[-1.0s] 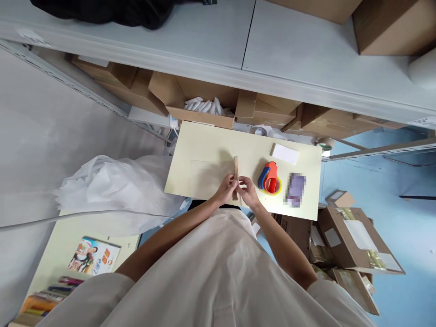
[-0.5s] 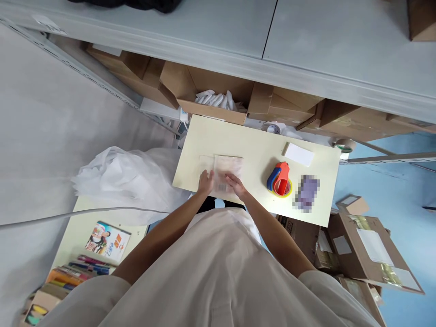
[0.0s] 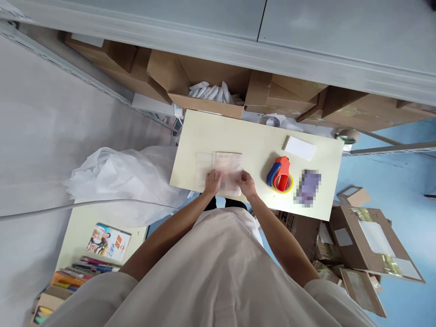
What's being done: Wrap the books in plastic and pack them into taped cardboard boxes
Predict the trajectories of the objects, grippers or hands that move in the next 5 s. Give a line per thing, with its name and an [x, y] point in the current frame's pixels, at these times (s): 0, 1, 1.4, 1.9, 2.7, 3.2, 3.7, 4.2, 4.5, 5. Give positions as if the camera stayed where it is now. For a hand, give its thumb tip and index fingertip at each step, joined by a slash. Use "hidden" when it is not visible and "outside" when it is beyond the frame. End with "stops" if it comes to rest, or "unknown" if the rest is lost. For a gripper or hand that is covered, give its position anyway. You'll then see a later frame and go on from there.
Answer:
small book with green cover design: [228, 173] [228, 164] [229, 165] [203, 133] [200, 130] [199, 130] [199, 130] [199, 130] [199, 130] hidden
translucent plastic wrap: [219, 173] [226, 167] [227, 167] [201, 136] [197, 133] [198, 132] [198, 132] [198, 132] [198, 132] hidden
left hand: [220, 172]/[221, 174] [216, 159]/[219, 166] [219, 172]/[216, 169] unknown
right hand: [238, 179]/[241, 172] [231, 174]/[238, 168] [233, 179]/[239, 169] [207, 150]/[214, 139] [206, 151]/[213, 141] [222, 193]/[225, 186] [201, 193]/[200, 188] [149, 277]/[149, 271] outside/[132, 326] outside

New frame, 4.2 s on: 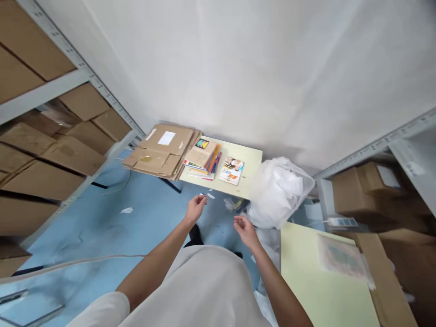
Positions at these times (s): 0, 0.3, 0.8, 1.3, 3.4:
cardboard box with white labels: [160, 150] [160, 150] [165, 154] [166, 153] [360, 287]
left hand: [209, 198]/[207, 200] [163, 187]/[162, 189] [149, 169]/[157, 170] [145, 166]/[151, 168] [327, 223]/[332, 220]
right hand: [235, 225]/[234, 220] [188, 204]/[187, 202] [163, 174]/[169, 167] [165, 165]/[168, 164] outside

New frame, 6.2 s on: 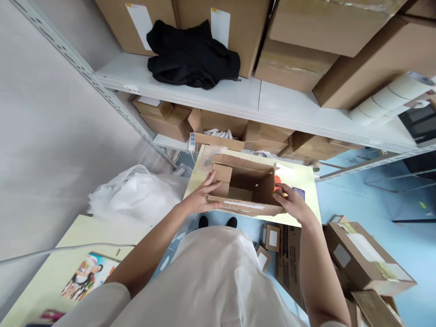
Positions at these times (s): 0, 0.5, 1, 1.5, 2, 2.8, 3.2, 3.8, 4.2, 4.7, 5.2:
cardboard box with white labels: [243, 184] [246, 190] [244, 190] [244, 188] [245, 189] [245, 193] [245, 190] [249, 190] [248, 191] [247, 192] [242, 194]
left hand: [221, 207]/[224, 183] [221, 207]/[226, 192] [222, 210]/[224, 200] [217, 191]/[218, 180] [222, 183]/[217, 169] [226, 187]/[215, 168] [226, 188]/[221, 169] [235, 192]/[231, 177] [241, 204]/[236, 180] [239, 193]/[239, 183] [237, 194]/[239, 185]
right hand: [274, 195]/[273, 187] [272, 190]/[265, 184] [265, 184]/[266, 183] [277, 199]/[271, 188] [272, 195]/[272, 184] [269, 195]/[282, 181] [266, 190]/[263, 185] [260, 191]/[263, 184] [272, 190]/[271, 184] [268, 193]/[270, 194] [298, 180]/[298, 193]

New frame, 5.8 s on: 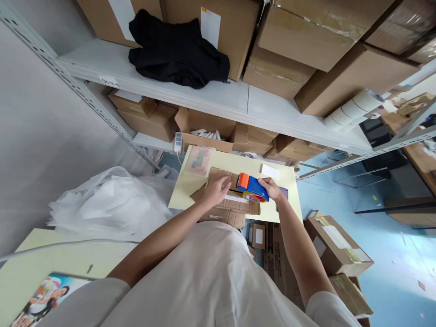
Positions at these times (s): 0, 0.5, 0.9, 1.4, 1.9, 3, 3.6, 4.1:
cardboard box with white labels: [230, 197] [229, 195] [229, 195] [229, 195] [229, 195] [232, 192] [239, 190] [237, 184]
orange and blue tape dispenser: [253, 188] [252, 186] [253, 187] [252, 186] [261, 188] [259, 188] [279, 192] [266, 190]
left hand: [230, 183]/[231, 180] [238, 177]/[237, 182] [240, 180]/[238, 183] [225, 177]/[223, 181] [196, 177]/[192, 181] [217, 207]/[224, 176] [217, 205]/[221, 176] [246, 211]/[246, 181]
right hand: [257, 181]/[263, 190] [257, 180]/[264, 190] [258, 180]/[263, 190] [258, 180]/[264, 190] [263, 181]/[272, 192] [260, 181]/[272, 192] [281, 186]/[289, 194] [267, 184]/[275, 191]

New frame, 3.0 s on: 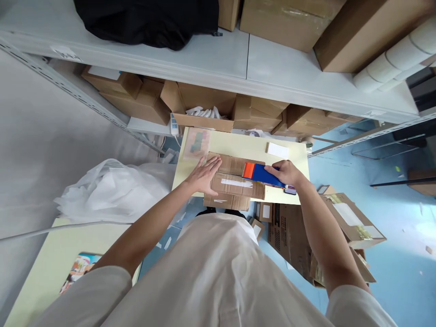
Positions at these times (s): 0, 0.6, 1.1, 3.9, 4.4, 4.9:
cardboard box with white labels: [232, 181] [240, 177] [238, 171] [235, 170] [236, 168] [243, 178]
orange and blue tape dispenser: [263, 174] [287, 175] [271, 174] [275, 179] stops
left hand: [217, 195]/[223, 162] [218, 192]/[221, 161] [250, 197]/[249, 165] [213, 161]/[214, 156] [210, 188]/[207, 166] [221, 158]/[212, 156]
right hand: [264, 167]/[278, 178] [289, 169]/[298, 178] [273, 168]/[282, 174] [264, 172]/[259, 168] [254, 199]/[261, 179] [282, 172]/[277, 167]

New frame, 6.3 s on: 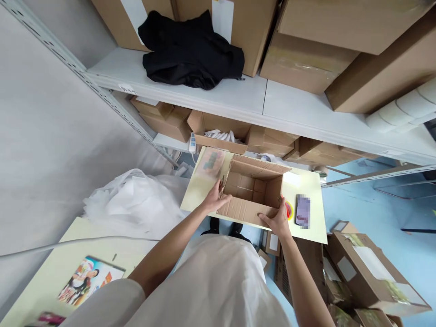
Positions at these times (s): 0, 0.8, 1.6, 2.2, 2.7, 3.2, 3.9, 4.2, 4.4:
small book with green cover design: [212, 162] [213, 159] [268, 172] [278, 198] [276, 192] stops
translucent plastic wrap: [211, 163] [211, 160] [269, 174] [285, 202] [282, 195] stops
cardboard box with white labels: [253, 189] [252, 189] [245, 188] [248, 184] [249, 181] stops
left hand: [229, 196]/[220, 179] [210, 171]/[204, 165] [232, 164]/[236, 158] [244, 186]/[242, 175] [213, 178]/[214, 181] [224, 182]/[222, 176] [226, 200]/[226, 189] [225, 185]/[222, 177] [225, 183]/[219, 173]
right hand: [260, 213]/[285, 198] [259, 210]/[282, 197] [257, 205]/[281, 192] [258, 204]/[284, 190] unknown

